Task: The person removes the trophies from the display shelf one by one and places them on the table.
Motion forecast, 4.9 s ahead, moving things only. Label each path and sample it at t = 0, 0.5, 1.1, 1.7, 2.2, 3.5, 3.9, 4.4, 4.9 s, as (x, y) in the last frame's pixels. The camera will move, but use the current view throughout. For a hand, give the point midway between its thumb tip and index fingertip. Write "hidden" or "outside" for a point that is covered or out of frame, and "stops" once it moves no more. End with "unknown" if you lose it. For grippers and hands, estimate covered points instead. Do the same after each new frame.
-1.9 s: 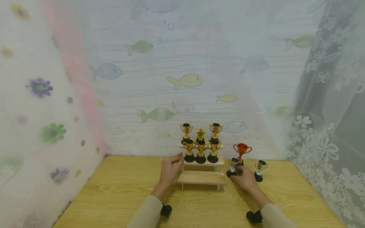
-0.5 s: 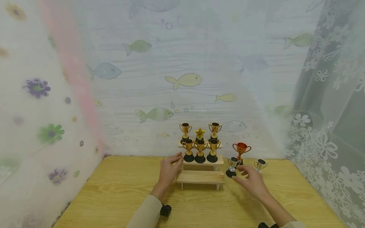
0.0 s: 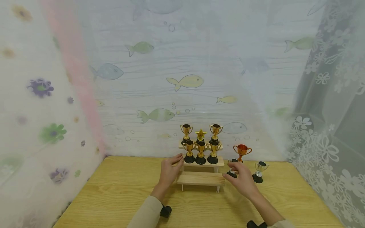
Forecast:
gold cup trophy with black base: (214, 152) (214, 152) (214, 152) (214, 152) (215, 151) (222, 162) (227, 166) (235, 171) (248, 178)
right hand: (223, 169) (215, 162) (212, 157) (211, 157) (212, 157) (218, 167) (223, 172) (232, 178) (244, 184)

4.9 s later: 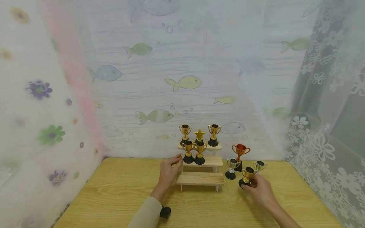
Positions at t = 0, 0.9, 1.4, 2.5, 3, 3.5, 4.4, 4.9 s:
gold cup trophy with black base: (246, 177) (260, 181) (263, 181) stops
right hand: (242, 183) (256, 187) (259, 187) (263, 191) (256, 194) (240, 186) (219, 175) (214, 172)

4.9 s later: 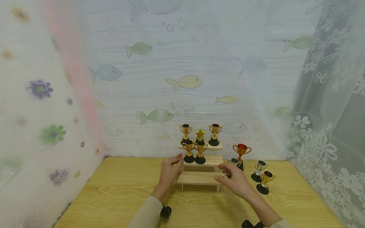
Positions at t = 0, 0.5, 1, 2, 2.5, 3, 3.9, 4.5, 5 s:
gold cup trophy with black base: (201, 153) (201, 153) (201, 153) (201, 152) (201, 152) (201, 152) (204, 156) (208, 159) (213, 162)
right hand: (215, 171) (207, 165) (202, 158) (198, 156) (198, 157) (198, 157) (200, 162) (204, 166) (209, 169)

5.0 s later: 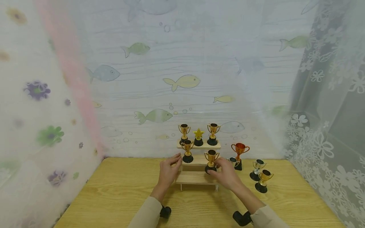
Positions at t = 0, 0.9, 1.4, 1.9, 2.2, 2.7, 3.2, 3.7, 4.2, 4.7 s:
gold cup trophy with black base: (212, 161) (221, 167) (228, 170) (236, 173) (239, 174) (243, 175) stops
right hand: (207, 168) (217, 173) (225, 175) (233, 178) (237, 178) (239, 178) (239, 178) (239, 179) (241, 183) (241, 185)

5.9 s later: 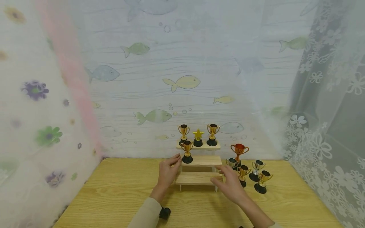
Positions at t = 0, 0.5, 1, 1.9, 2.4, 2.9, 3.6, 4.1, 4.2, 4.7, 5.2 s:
gold cup trophy with black base: (187, 152) (187, 152) (187, 152) (187, 152) (187, 152) (187, 152) (190, 153) (197, 154) (199, 155) (203, 159) (208, 161)
right hand: (210, 172) (198, 165) (192, 160) (186, 156) (185, 156) (185, 156) (188, 158) (195, 160) (196, 161) (200, 165) (205, 168)

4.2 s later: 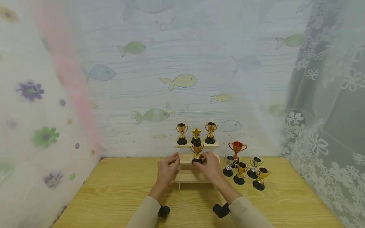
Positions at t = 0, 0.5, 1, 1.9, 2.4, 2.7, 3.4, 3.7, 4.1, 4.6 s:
gold cup trophy with black base: (197, 153) (201, 157) (206, 160) (223, 169) (226, 171) (228, 171) (229, 175) stops
right hand: (194, 160) (199, 164) (203, 167) (219, 175) (223, 177) (225, 177) (226, 182) stops

